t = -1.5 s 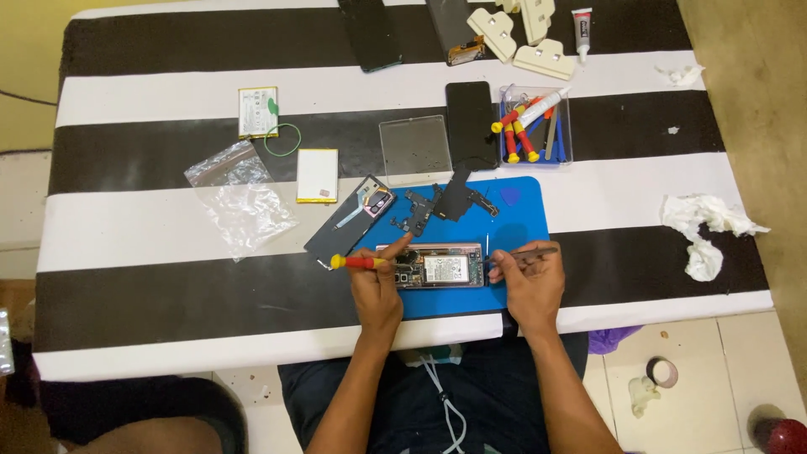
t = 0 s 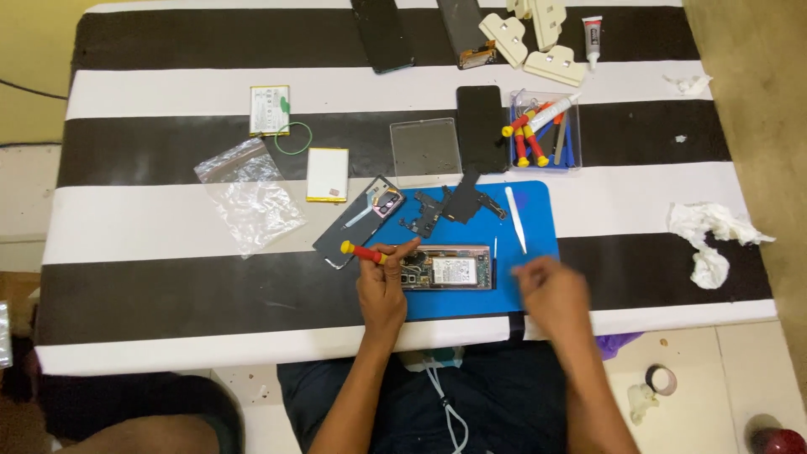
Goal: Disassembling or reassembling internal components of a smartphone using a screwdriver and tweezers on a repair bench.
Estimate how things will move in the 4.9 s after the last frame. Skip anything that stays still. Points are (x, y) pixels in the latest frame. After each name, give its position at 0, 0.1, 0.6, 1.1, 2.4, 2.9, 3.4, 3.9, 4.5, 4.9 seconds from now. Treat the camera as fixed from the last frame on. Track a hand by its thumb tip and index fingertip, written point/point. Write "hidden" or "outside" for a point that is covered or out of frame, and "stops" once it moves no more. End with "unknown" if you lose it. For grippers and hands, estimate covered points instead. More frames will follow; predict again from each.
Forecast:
red and yellow screwdriver: (369, 255) (371, 256) (382, 254) (407, 265) (419, 266) stops
thin black-handled pick tool: (496, 261) (496, 261) (491, 263) (518, 267) (513, 272) (507, 267) (502, 246) (492, 242) (484, 234) (507, 277)
left hand: (387, 253)/(393, 256) (386, 253)/(394, 255) (401, 257)/(408, 256) (432, 263)/(428, 250) (438, 263)/(436, 262) stops
right hand: (513, 272)/(521, 279) (493, 292)/(504, 288) (495, 287)/(496, 269) (541, 277)/(539, 265) (533, 276)/(526, 274) (527, 263)/(518, 264) (513, 241)/(506, 239) (497, 231)/(491, 237) (500, 230)/(490, 223) (518, 282)/(511, 276)

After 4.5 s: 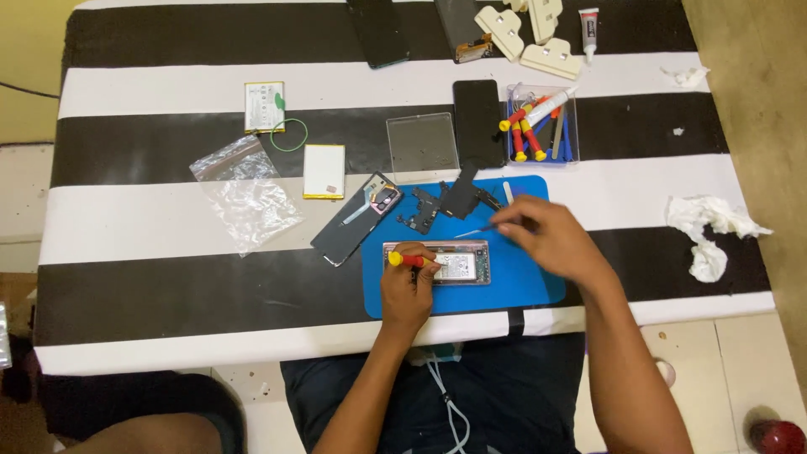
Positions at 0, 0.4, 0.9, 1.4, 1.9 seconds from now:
thin black-handled pick tool: (483, 230) (507, 272) (504, 267) (498, 269) hidden
right hand: (499, 225)/(489, 218) (517, 277)/(510, 271) (512, 266)/(504, 264) (505, 273)/(498, 270) (498, 283)/(489, 276)

